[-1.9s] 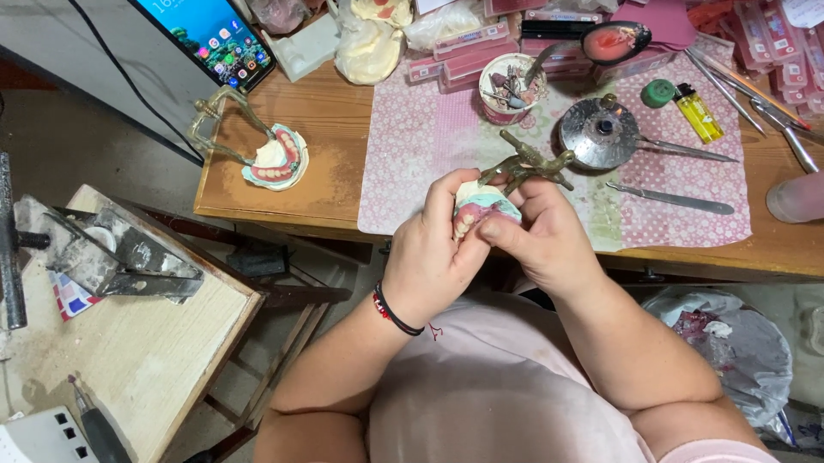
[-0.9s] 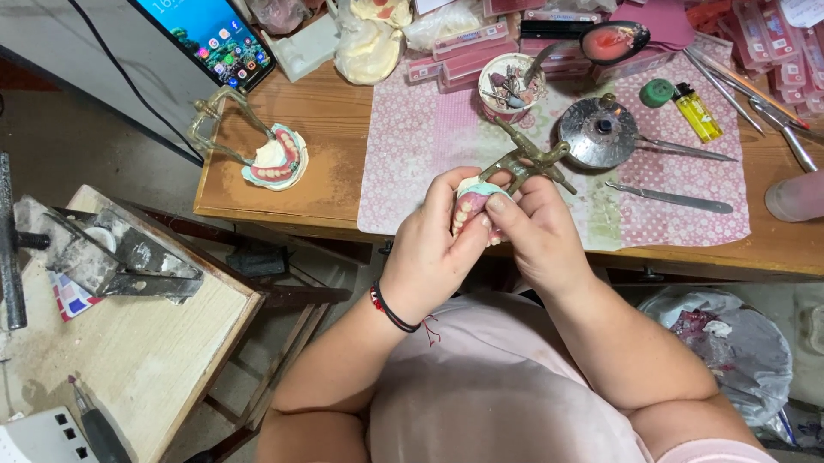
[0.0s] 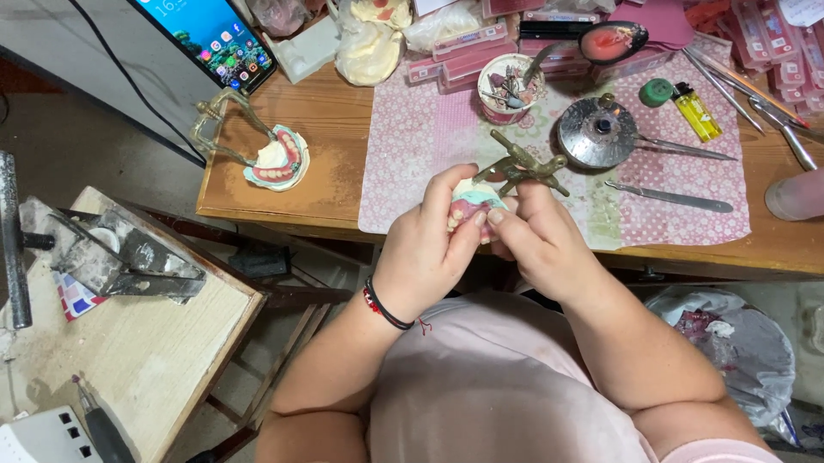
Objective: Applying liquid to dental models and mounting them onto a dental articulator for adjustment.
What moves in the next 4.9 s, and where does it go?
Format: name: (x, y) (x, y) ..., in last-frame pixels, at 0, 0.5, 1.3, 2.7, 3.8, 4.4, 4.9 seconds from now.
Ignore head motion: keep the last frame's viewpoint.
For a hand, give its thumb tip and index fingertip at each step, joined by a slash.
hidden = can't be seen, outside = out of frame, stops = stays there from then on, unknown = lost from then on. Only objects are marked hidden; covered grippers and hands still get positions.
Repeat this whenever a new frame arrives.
pink upper wax denture: (470, 215) (470, 214) (474, 216) (468, 217) (435, 205) (422, 236) (426, 221)
upper plaster cast on brass articulator arm: (494, 184) (496, 180) (499, 180) (490, 180) (460, 174) (447, 211) (451, 208)
left hand: (475, 216)/(471, 169) (479, 226)/(473, 162) (479, 235)/(481, 159) (470, 215)/(470, 174) (440, 196)/(438, 228) (413, 225)/(484, 189) (426, 208)/(488, 186)
right hand: (491, 213)/(489, 215) (503, 211)/(496, 193) (493, 222)/(496, 207) (512, 209)/(502, 216) (512, 224)/(513, 210) (467, 247)/(477, 218) (469, 236)/(479, 206)

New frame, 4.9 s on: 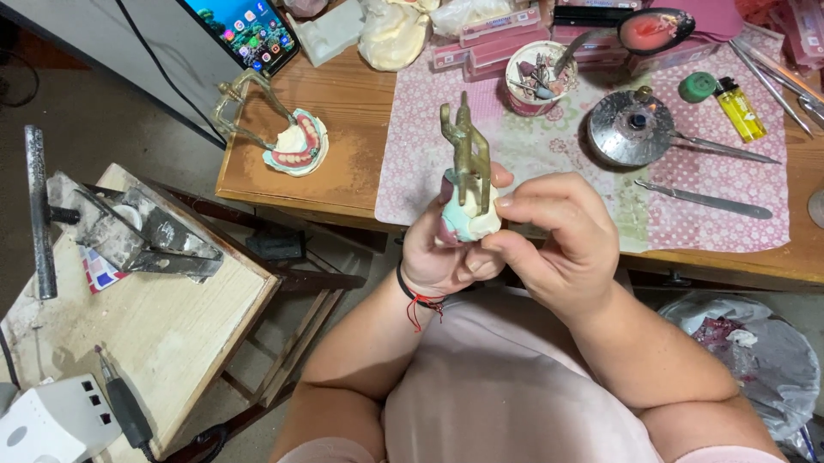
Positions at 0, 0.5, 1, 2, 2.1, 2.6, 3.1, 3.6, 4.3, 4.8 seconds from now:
pink upper wax denture: (444, 212) (483, 220) (476, 221) (482, 222) (484, 222) (492, 207) (497, 211) (482, 205) (499, 216) (499, 216)
upper plaster cast on brass articulator arm: (471, 199) (498, 189) (505, 190) (514, 191) (514, 190) (516, 175) (523, 177) (508, 173) (522, 228) (520, 226)
left hand: (444, 198)/(511, 178) (476, 213)/(472, 156) (492, 214)/(480, 164) (496, 221)/(496, 167) (500, 222)/(498, 167) (500, 209)/(495, 152) (505, 211)/(504, 161) (487, 203)/(485, 155) (509, 234)/(503, 204) (504, 233)/(495, 206)
right hand: (488, 230)/(501, 199) (503, 243)/(513, 195) (519, 206)/(519, 205) (501, 218)/(487, 208) (502, 219)/(484, 218) (533, 195)/(508, 174) (511, 191)/(514, 172) (541, 203)/(519, 195) (506, 205)/(512, 179) (506, 209)/(516, 180)

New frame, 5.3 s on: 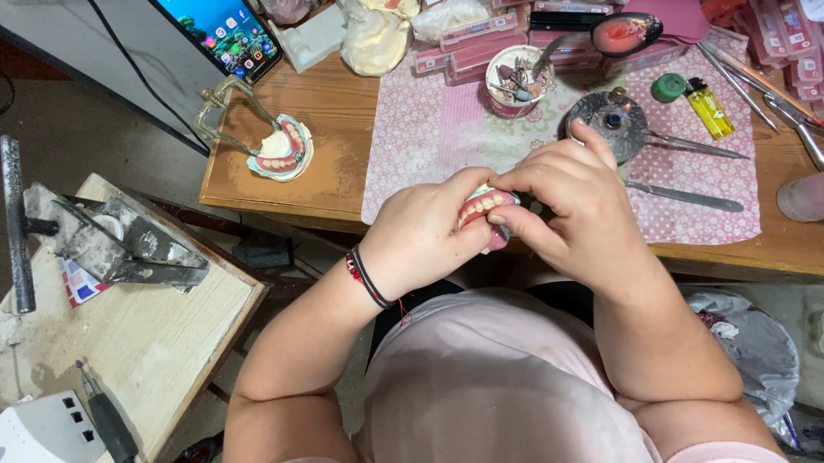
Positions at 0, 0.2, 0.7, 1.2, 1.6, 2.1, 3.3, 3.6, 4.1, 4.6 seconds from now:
pink upper wax denture: (487, 215) (488, 216) (487, 219) (486, 220) (480, 220) (487, 222) (499, 297) (498, 295) (495, 297) (505, 242)
upper plaster cast on brass articulator arm: (506, 228) (506, 227) (511, 226) (511, 231) (498, 204) (497, 195) (509, 246) (508, 243) (502, 245) (507, 201)
left hand: (497, 235)/(493, 190) (496, 235)/(491, 193) (494, 238)/(499, 193) (483, 237)/(500, 205) (479, 230)/(495, 177) (481, 229)/(491, 161) (487, 249)/(499, 230) (478, 249)/(493, 227) (472, 245)/(483, 233) (499, 238)/(501, 169)
right hand: (492, 210)/(499, 188) (499, 211)/(500, 189) (500, 217)/(499, 196) (509, 210)/(497, 198) (502, 246)/(502, 169) (507, 225)/(508, 171) (526, 281)/(548, 242) (525, 276)/(543, 237) (520, 281)/(538, 248) (536, 245)/(553, 195)

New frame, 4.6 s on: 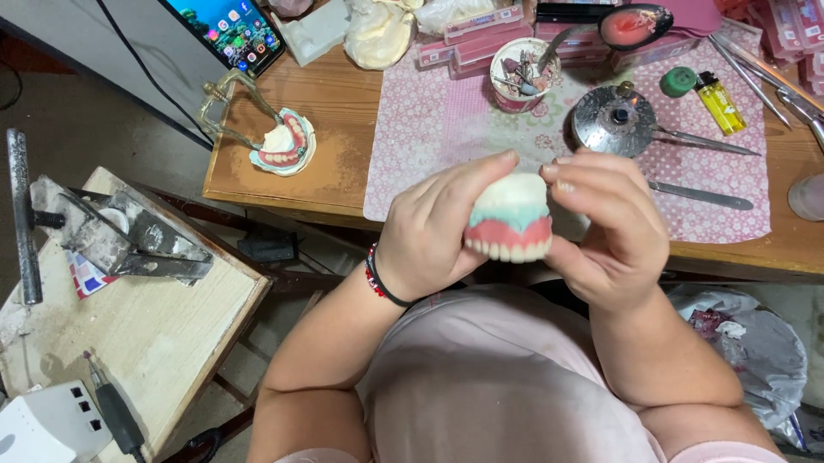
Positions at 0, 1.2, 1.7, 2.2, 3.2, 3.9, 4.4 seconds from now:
pink upper wax denture: (509, 239) (482, 174) (481, 181) (487, 187) (474, 177) (461, 149) (466, 152)
upper plaster cast on brass articulator arm: (511, 198) (485, 216) (483, 221) (483, 228) (465, 226) (429, 177) (454, 156)
left hand: (503, 236)/(505, 165) (499, 221)/(492, 174) (497, 225)/(504, 185) (500, 231)/(505, 200) (487, 222)/(485, 181) (437, 172)/(468, 130) (446, 196)/(475, 112)
right hand: (540, 243)/(559, 192) (548, 215)/(527, 149) (513, 237)/(494, 196) (516, 253)/(482, 205) (498, 242)/(478, 188) (567, 181)/(577, 207) (561, 187)/(546, 153)

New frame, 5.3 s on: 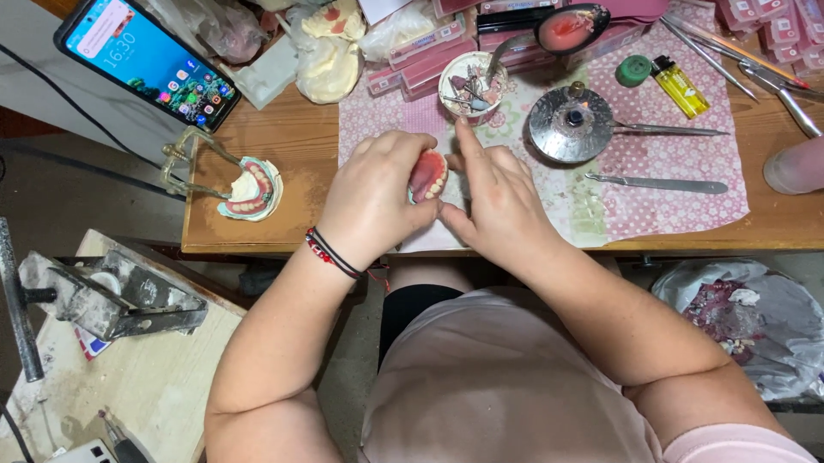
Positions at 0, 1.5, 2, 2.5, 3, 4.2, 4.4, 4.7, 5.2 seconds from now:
pink upper wax denture: (429, 176) (494, 208) (490, 211) (489, 210) (478, 206) (465, 194) (460, 187) (455, 186) (448, 189)
translucent plastic bottle with nozzle: (796, 168) (550, 212) (547, 220) (547, 225) (543, 236) (566, 236) (572, 225) (543, 237) (523, 253)
left hand: (430, 204)/(431, 142) (470, 167)/(501, 149) (476, 168)/(500, 146) (475, 169)/(497, 139) (469, 177)/(479, 127) (461, 204)/(458, 104) (468, 227)/(444, 105) (477, 248)/(425, 108) (480, 234)/(409, 145)
right hand: (443, 207)/(463, 121) (515, 248)/(552, 174) (515, 255)/(540, 186) (518, 256)/(537, 193) (514, 263)/(534, 206) (528, 259)/(554, 198) (532, 249)/(566, 176) (532, 276)/(546, 206) (513, 290)/(527, 223)

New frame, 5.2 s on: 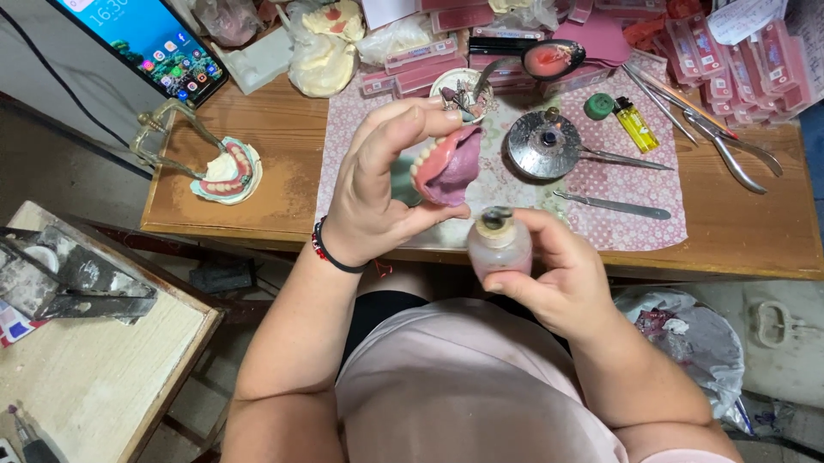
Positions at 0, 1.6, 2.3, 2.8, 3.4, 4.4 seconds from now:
pink upper wax denture: (447, 167) (424, 172) (415, 174) (414, 173) (413, 173) (430, 181)
upper plaster cast on brass articulator arm: (400, 184) (400, 184) (400, 184) (381, 193) (383, 196) (417, 153)
translucent plastic bottle with nozzle: (500, 248) (755, 208) stops
left hand: (469, 216)/(419, 117) (427, 201)/(415, 152) (408, 215)/(414, 124) (406, 169)/(411, 151) (408, 176)/(409, 163) (443, 190)/(429, 145)
right hand: (488, 282)/(504, 220) (773, 240)/(779, 228) (450, 216)/(464, 162) (410, 210)/(427, 149) (405, 218)/(429, 141) (461, 214)/(491, 122)

